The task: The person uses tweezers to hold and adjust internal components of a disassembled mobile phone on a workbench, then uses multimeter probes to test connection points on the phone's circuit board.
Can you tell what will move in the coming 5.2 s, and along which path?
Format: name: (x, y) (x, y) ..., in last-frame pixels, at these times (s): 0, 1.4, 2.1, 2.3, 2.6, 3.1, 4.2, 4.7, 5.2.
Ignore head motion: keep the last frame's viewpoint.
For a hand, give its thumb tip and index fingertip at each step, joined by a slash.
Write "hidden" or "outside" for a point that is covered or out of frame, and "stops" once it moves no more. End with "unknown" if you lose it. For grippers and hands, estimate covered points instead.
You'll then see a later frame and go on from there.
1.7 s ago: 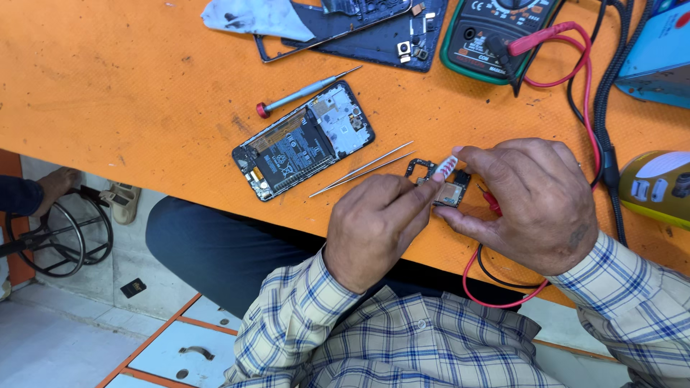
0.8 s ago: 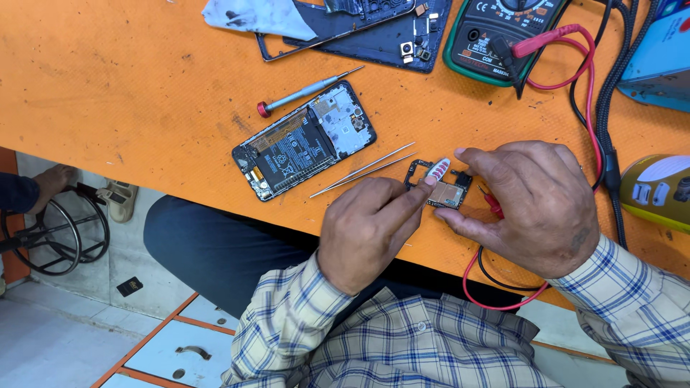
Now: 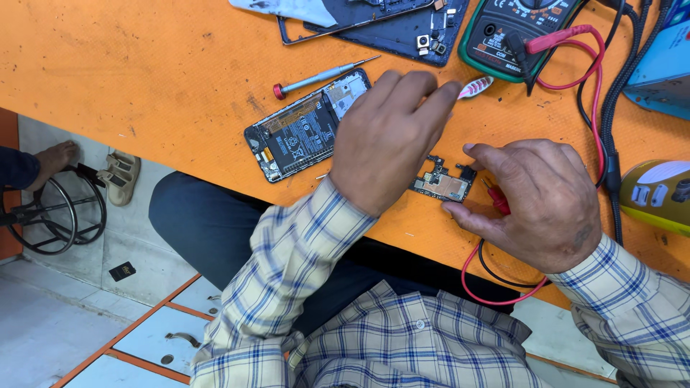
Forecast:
pink toothbrush: (464, 94) (419, 118) stops
metal tweezers: (321, 177) (397, 254) (394, 239) (390, 230) (361, 209) (374, 212) stops
left hand: (442, 114)/(452, 81) (440, 252)/(439, 231) (443, 235)/(436, 219) (436, 227)/(426, 213) (399, 185)/(389, 173) (409, 187)/(396, 179) (413, 184)/(400, 177) stops
right hand: (452, 204)/(473, 149) (477, 226)/(479, 221) (468, 223)/(471, 216) (477, 205)/(483, 199) (475, 191)/(495, 183) (457, 202)/(456, 186) stops

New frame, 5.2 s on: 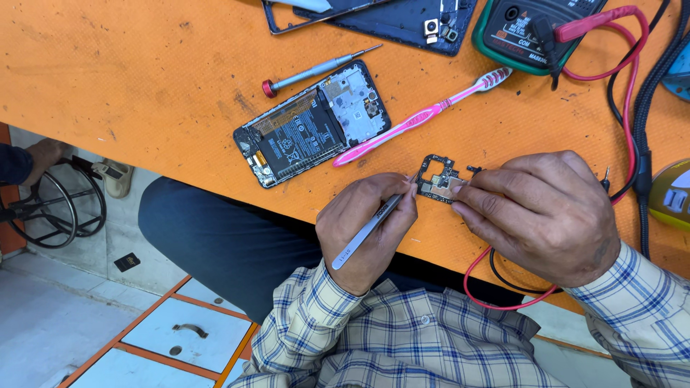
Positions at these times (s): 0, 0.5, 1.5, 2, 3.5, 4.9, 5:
metal tweezers: (374, 221) (374, 220) (392, 240) (398, 241) (395, 238) (388, 234) (388, 234)
left hand: (415, 189)/(400, 184) (414, 190)/(400, 183) (423, 196)/(411, 194) (423, 195)/(415, 192) (424, 195)/(412, 191) (420, 198)/(408, 195) (421, 197)/(409, 195)

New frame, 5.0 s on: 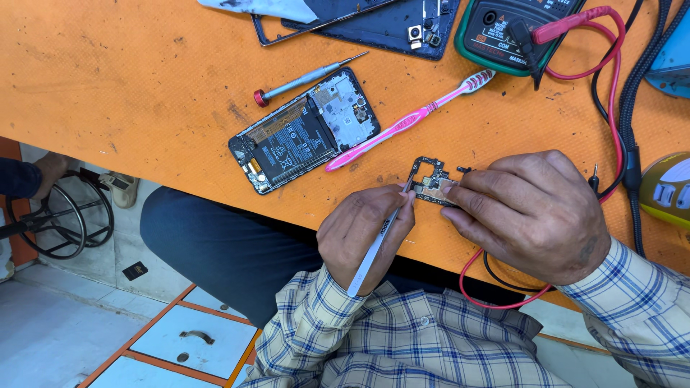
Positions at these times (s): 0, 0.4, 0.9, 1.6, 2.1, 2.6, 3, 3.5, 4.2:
metal tweezers: (381, 236) (381, 234) (383, 234) (353, 231) (374, 241) stops
left hand: (412, 198)/(399, 197) (413, 195)/(399, 194) (413, 195)/(402, 193) (394, 204)/(378, 195) (406, 206)/(391, 206) (408, 203)/(394, 201) (409, 201)/(393, 202) stops

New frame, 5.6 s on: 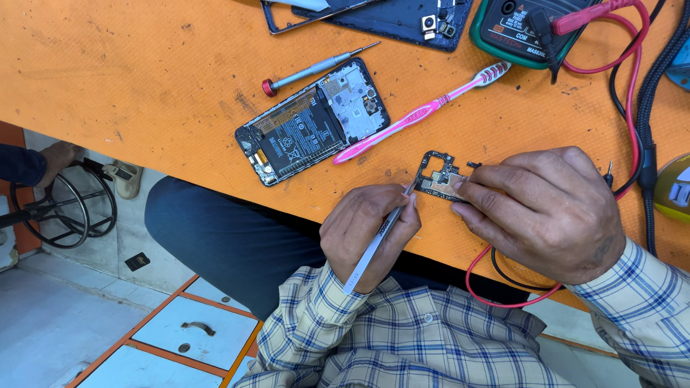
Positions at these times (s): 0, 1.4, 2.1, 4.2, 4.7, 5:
metal tweezers: (381, 236) (383, 236) (381, 236) (403, 221) stops
left hand: (413, 196)/(399, 195) (415, 196)/(399, 195) (415, 195)/(401, 194) (437, 190)/(426, 181) stops

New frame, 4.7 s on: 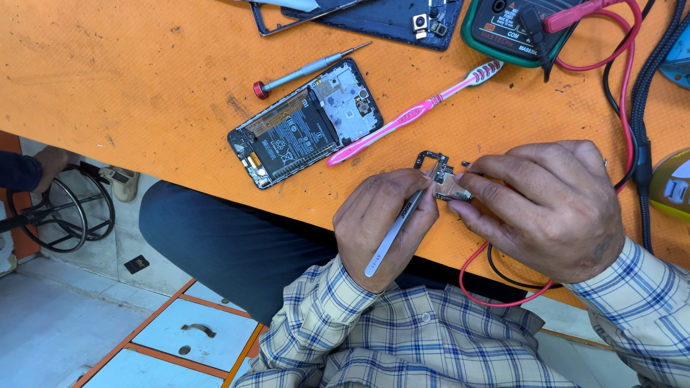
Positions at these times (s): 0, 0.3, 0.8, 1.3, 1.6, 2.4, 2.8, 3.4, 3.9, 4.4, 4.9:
metal tweezers: (399, 222) (399, 222) (400, 221) (398, 223) (398, 223) (399, 225) (400, 223) (400, 223) (401, 223) (401, 230) (411, 237)

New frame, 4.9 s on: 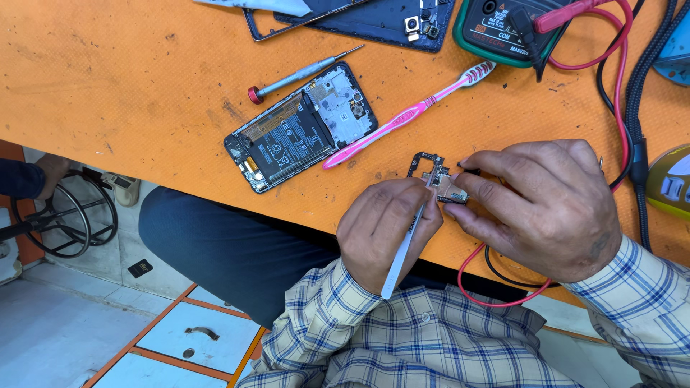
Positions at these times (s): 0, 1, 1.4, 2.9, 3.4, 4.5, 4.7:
right hand: (454, 205)/(465, 182) (453, 213)/(464, 185) (456, 222)/(466, 186) stops

